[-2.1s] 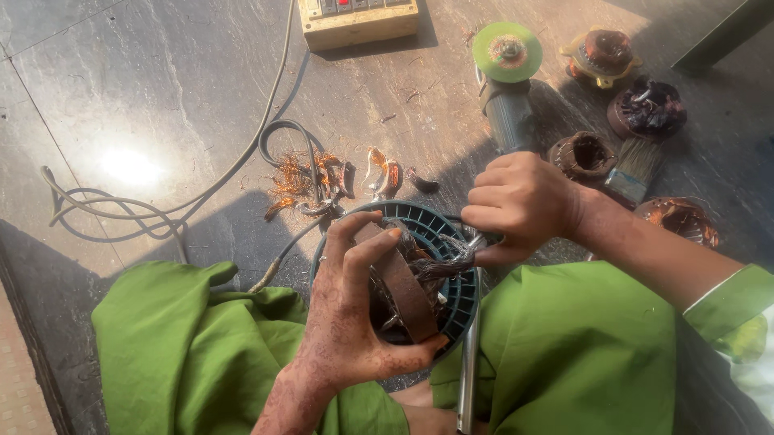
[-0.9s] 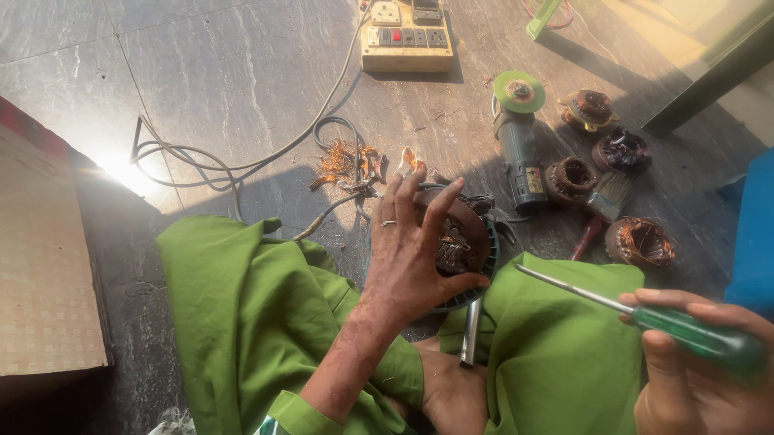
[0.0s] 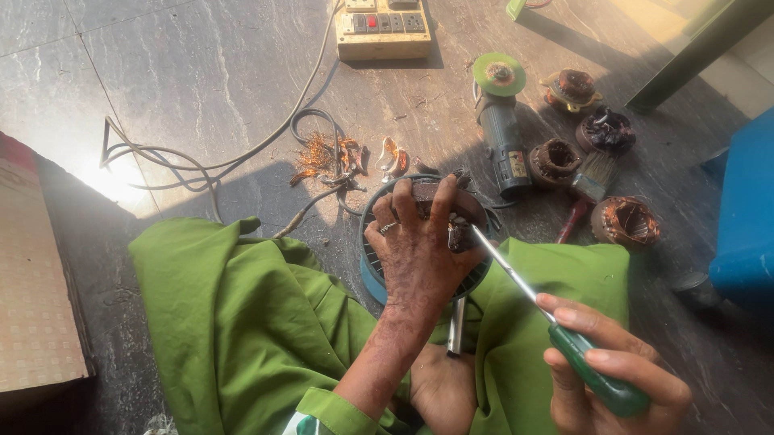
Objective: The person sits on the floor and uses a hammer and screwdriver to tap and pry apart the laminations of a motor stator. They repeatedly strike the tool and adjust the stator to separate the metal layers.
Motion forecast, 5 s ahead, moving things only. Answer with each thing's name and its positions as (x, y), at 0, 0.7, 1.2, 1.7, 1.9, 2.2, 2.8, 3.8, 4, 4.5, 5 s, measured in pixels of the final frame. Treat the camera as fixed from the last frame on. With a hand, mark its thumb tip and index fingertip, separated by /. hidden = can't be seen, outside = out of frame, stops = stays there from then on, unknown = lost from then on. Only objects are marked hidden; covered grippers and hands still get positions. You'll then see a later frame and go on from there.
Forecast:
motor stator with rusty laminated core: (443, 217) (438, 198) (423, 217) (410, 217) (409, 224) (413, 224) (420, 224) (423, 229) (419, 223) (414, 232) (414, 232)
green-handled screwdriver: (556, 324) (567, 284) (593, 304) (558, 319) (545, 316) (581, 261) (566, 175) (546, 190) (520, 169) (511, 183) (475, 140)
steel claw hammer: (457, 309) (457, 309) (457, 309) (457, 309) (457, 309) (457, 309) (457, 309) (457, 309) (457, 309) (457, 309) (461, 276)
left hand: (483, 254)/(451, 179) (466, 235)/(451, 151) (443, 261)/(430, 164) (421, 265)/(436, 173) (415, 269)/(442, 181) (442, 264)/(453, 182) (449, 273)/(455, 181) (454, 275)/(438, 182) (466, 251)/(461, 199) (463, 219)/(471, 205) (454, 202)/(458, 190)
right hand: (548, 352)/(605, 342) (566, 306)/(624, 293) (634, 307)/(657, 295) (588, 296)/(597, 284) (575, 290)/(583, 276) (624, 248)/(629, 240) (696, 126)/(633, 133) (674, 175)/(586, 169) (679, 112)/(569, 145) (487, 212)/(510, 197) (446, 233)/(444, 241)

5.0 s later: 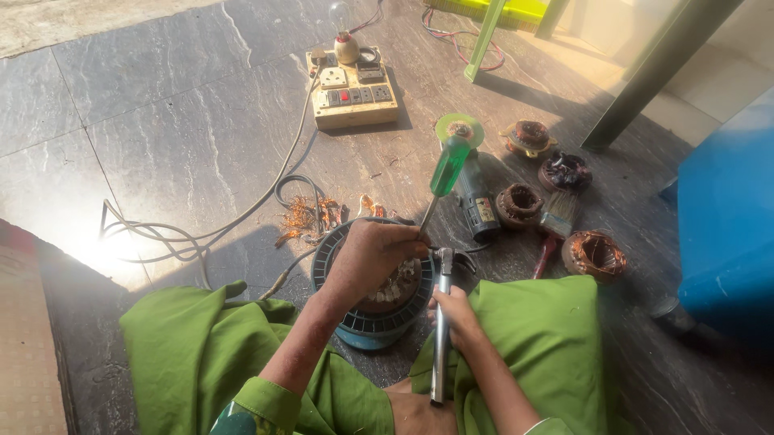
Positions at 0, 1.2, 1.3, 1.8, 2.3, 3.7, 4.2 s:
green-handled screwdriver: (437, 193) (440, 194) (441, 196) (446, 200) (447, 203) (441, 207) (437, 212)
steel claw hammer: (441, 320) (442, 317) (442, 318) (449, 311) (593, 215) (511, 187) (563, 183)
right hand: (429, 279)/(429, 286) (428, 277)/(427, 285) (429, 277)/(427, 285) (432, 269)/(432, 277) (536, 210)/(542, 189) (471, 194)/(488, 167) (561, 218)/(553, 177)

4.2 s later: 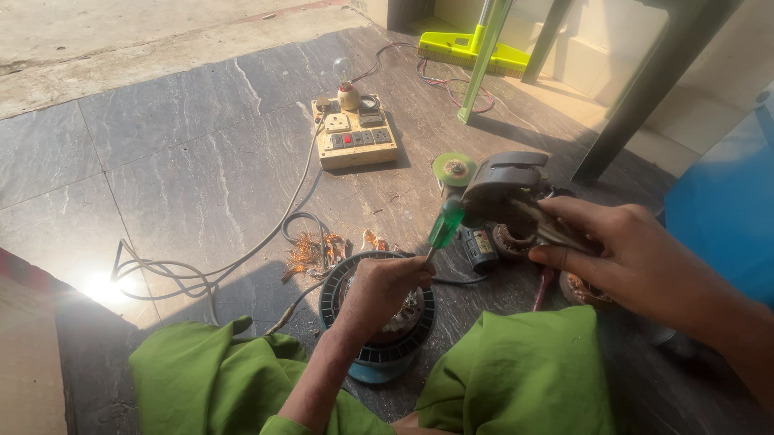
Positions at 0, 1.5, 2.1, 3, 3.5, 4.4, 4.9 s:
green-handled screwdriver: (435, 245) (446, 249) (447, 252) (390, 256) (411, 278) (417, 288) (432, 288)
steel claw hammer: (538, 217) (617, 141) (624, 138) (661, 166) (646, 285) (622, 287) (636, 254)
left hand: (427, 274)/(433, 266) (428, 279)/(435, 268) (428, 281)/(437, 269) (418, 282)/(423, 271) (414, 305)/(420, 292) stops
right hand: (549, 249)/(540, 211) (568, 198)/(559, 172) (570, 181)/(564, 163) (685, 262)/(651, 252) (657, 303)/(616, 299) (622, 308)/(587, 295) (609, 277)/(567, 274)

